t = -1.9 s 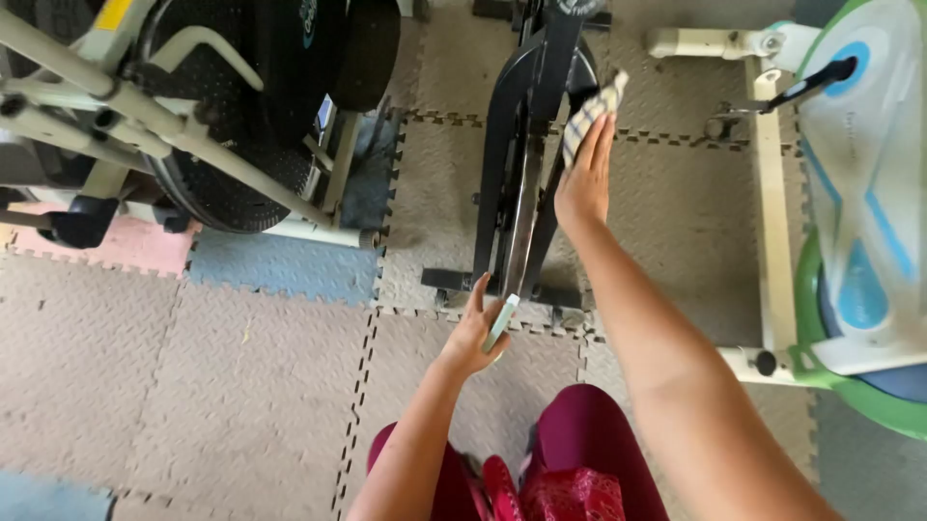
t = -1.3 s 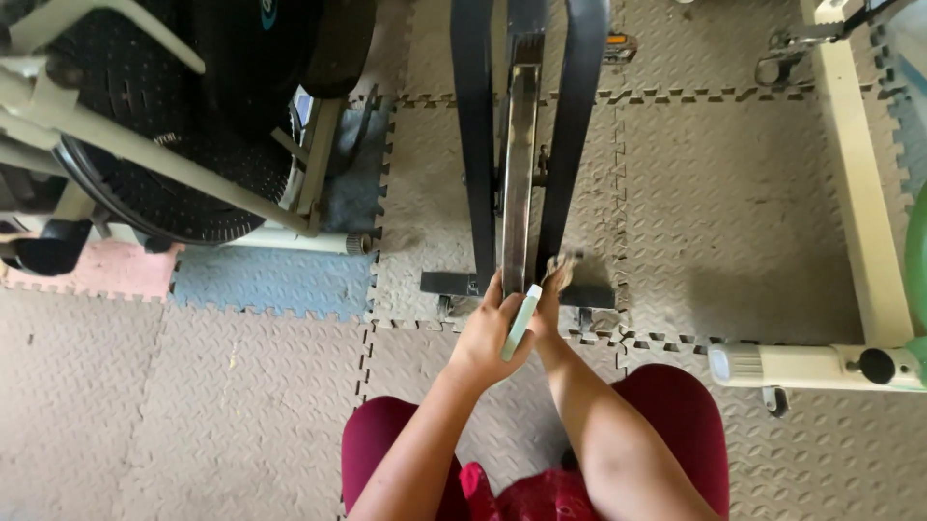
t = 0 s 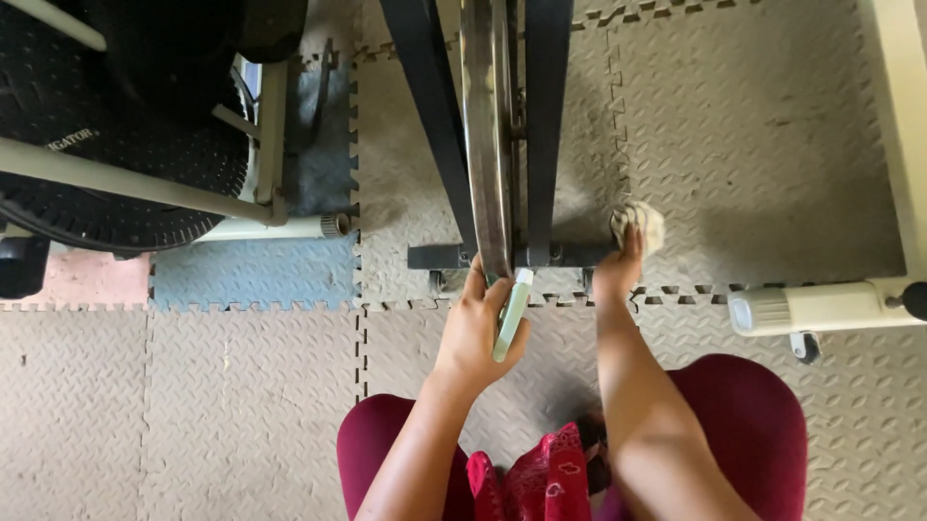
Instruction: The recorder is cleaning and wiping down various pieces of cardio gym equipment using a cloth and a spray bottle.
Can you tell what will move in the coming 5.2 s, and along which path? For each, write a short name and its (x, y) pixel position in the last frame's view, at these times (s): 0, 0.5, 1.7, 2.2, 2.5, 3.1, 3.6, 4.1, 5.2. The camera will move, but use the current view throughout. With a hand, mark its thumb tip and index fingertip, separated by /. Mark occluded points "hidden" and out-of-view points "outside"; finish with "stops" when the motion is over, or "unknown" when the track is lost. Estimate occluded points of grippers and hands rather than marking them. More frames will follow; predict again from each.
striped cleaning cloth: (637, 227) (548, 266) (360, 338) (423, 310) (410, 316) (458, 142) (448, 269) (452, 270) (337, 287)
pale green spray bottle: (510, 318) (507, 316) (398, 375) (350, 415) (349, 422) (410, 348) (352, 408) (359, 430) outside
left hand: (520, 319)/(515, 282) (518, 321)/(511, 277) (407, 360)/(393, 342) (362, 411)/(337, 388) (362, 419)/(338, 391) (422, 350)/(392, 321) (367, 407)/(335, 375) (373, 427)/(337, 392) outside
right hand: (614, 255)/(627, 218) (545, 267)/(539, 267) (438, 282)/(436, 281) (441, 316)/(456, 283) (405, 304)/(415, 301) (431, 190)/(415, 145) (434, 286)/(433, 256) (457, 284)/(450, 261) (364, 251)/(400, 272)

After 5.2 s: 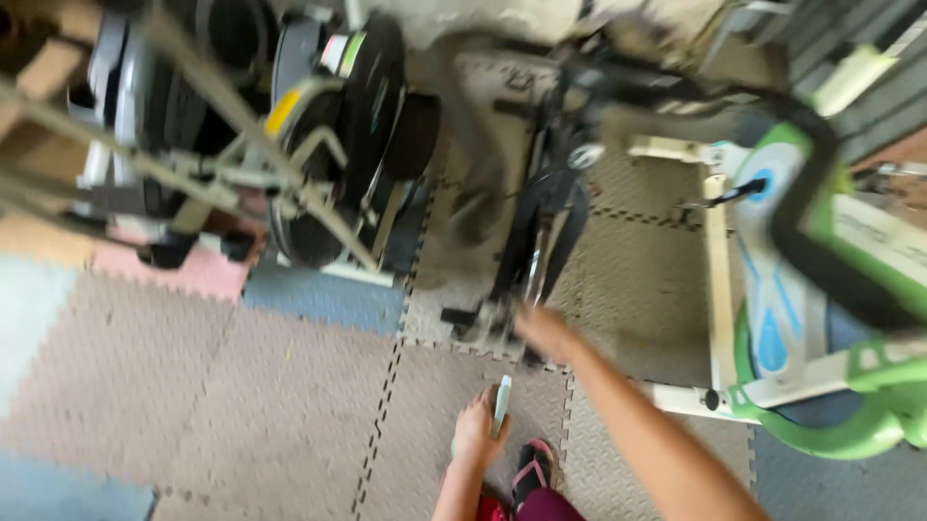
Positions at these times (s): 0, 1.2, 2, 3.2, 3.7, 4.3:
striped cleaning cloth: (500, 321) outside outside outside outside outside
pale green spray bottle: (500, 410) outside outside outside outside outside
left hand: (506, 418)/(498, 389) outside outside outside outside outside
right hand: (515, 314)/(517, 322) outside outside outside outside outside

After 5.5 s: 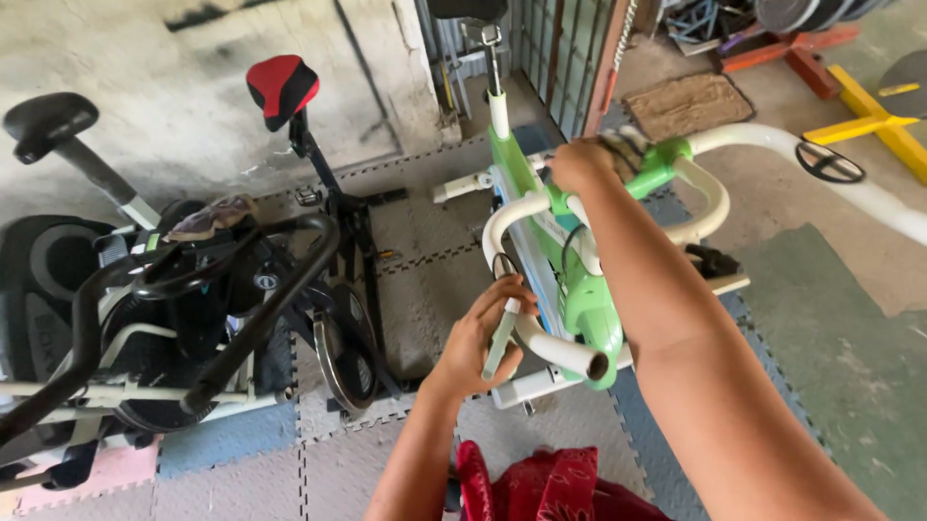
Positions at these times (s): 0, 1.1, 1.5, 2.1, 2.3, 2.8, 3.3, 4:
striped cleaning cloth: (616, 151) (683, 204) (635, 284) (598, 371) (695, 312) (687, 187) (698, 186) (713, 121)
pale green spray bottle: (498, 344) (498, 349) (483, 387) (550, 415) (610, 376) (665, 289) (669, 279) (663, 268)
left hand: (514, 348)/(530, 312) (508, 345)/(526, 311) (496, 378)/(480, 314) (574, 412)/(585, 374) (623, 378)/(623, 334) (673, 288)/(678, 211) (678, 271)/(683, 214) (679, 272)/(676, 211)
right hand: (551, 168)/(565, 172) (626, 196)/(650, 218) (612, 289)/(612, 282) (631, 348)/(605, 343) (764, 304)/(719, 290) (693, 190)/(680, 185) (708, 182)/(692, 182) (725, 109)/(701, 128)

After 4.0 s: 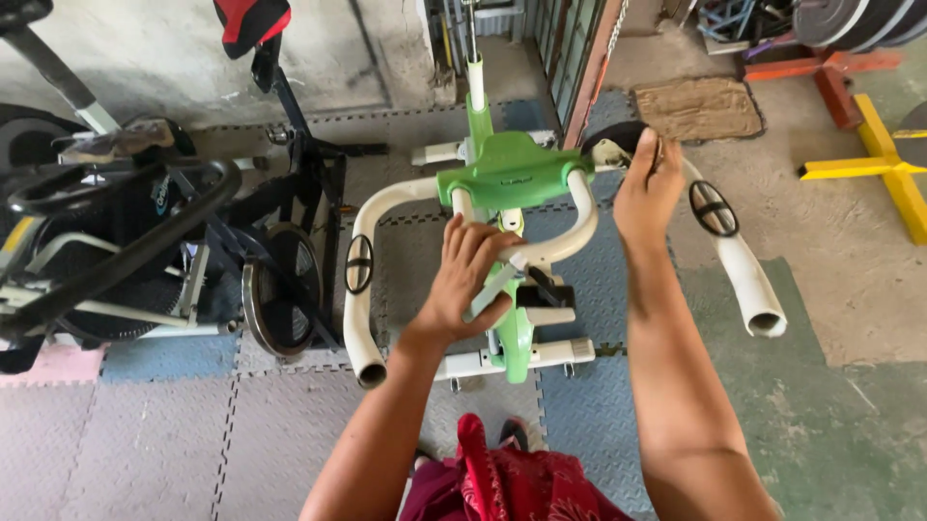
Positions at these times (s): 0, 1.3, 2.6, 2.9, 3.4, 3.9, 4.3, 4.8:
striped cleaning cloth: (620, 145) (691, 179) (730, 200) (785, 241) (749, 205) (773, 265) (763, 249) (735, 242)
pale green spray bottle: (492, 295) (480, 304) (490, 300) (480, 299) (470, 301) (518, 362) (615, 352) (704, 256)
left hand: (511, 302)/(518, 239) (495, 301)/(505, 245) (501, 300)/(511, 240) (495, 296)/(506, 238) (489, 299)/(496, 241) (527, 357)/(526, 320) (610, 347)/(618, 300) (720, 222)/(720, 181)
right hand: (630, 134)/(611, 149) (676, 184)/(709, 158) (703, 214)/(699, 179) (717, 205)/(715, 191) (712, 227)/(689, 177) (728, 228)/(723, 197) (738, 218)/(695, 190) (707, 208)/(686, 196)

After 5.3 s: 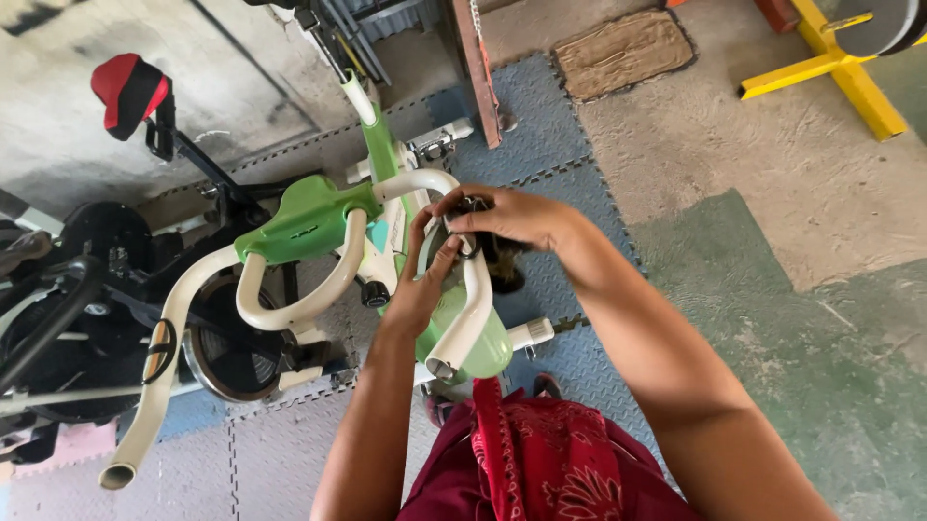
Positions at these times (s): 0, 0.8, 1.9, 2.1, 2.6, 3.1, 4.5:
striped cleaning cloth: (500, 260) (517, 201) (451, 224) (432, 179) (448, 348) (451, 321) (422, 438)
pale green spray bottle: (461, 311) (448, 291) (454, 301) (459, 293) (444, 297) (446, 349) (401, 487)
left hand: (451, 240)/(430, 207) (461, 250)/(448, 211) (467, 251)/(432, 199) (470, 243)/(430, 204) (455, 262)/(425, 210) (460, 311)/(427, 257) (407, 499)/(401, 452)
right hand: (448, 234)/(435, 222) (530, 186)/(519, 166) (456, 189)/(453, 202) (434, 155)/(435, 162) (488, 323)/(465, 311) (466, 313)/(455, 306) (417, 437)/(423, 417)

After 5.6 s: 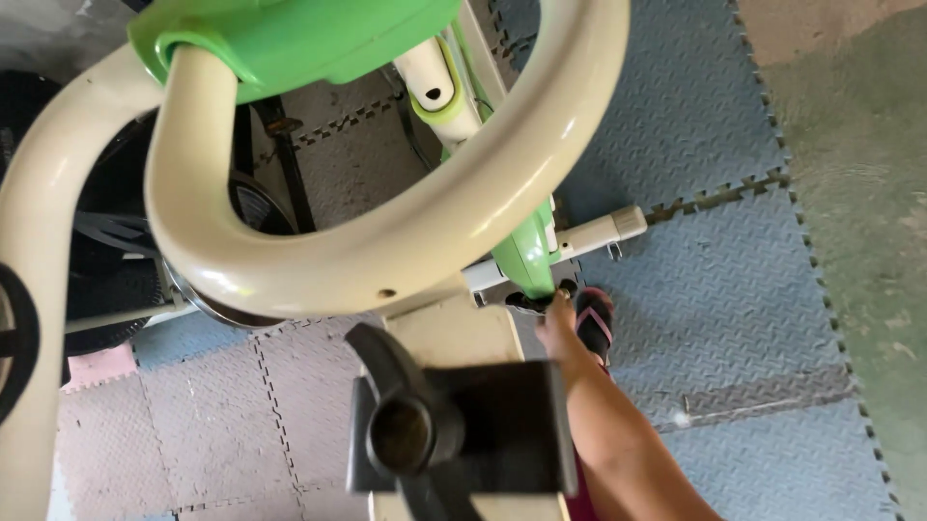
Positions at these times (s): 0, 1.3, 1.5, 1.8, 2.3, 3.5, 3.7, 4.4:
striped cleaning cloth: (539, 300) (525, 233) (571, 219) (550, 218) (502, 216) (522, 354) (561, 366) outside
pale green spray bottle: hidden (497, 345) (499, 346) (494, 344) hidden (493, 436) (550, 438) (841, 352)
left hand: (490, 390)/(481, 353) (446, 421)/(436, 379) (438, 413)/(428, 371) (432, 407)/(418, 365) (514, 355)/(496, 312) (505, 453)/(499, 400) (573, 446)/(570, 394) (893, 356)/(893, 306)
right hand: (557, 288)/(552, 284) (524, 264)/(509, 235) (565, 233)/(570, 211) (527, 173)/(530, 167) (522, 228)/(510, 198) (563, 355)/(546, 330) (605, 387)/(582, 351) outside

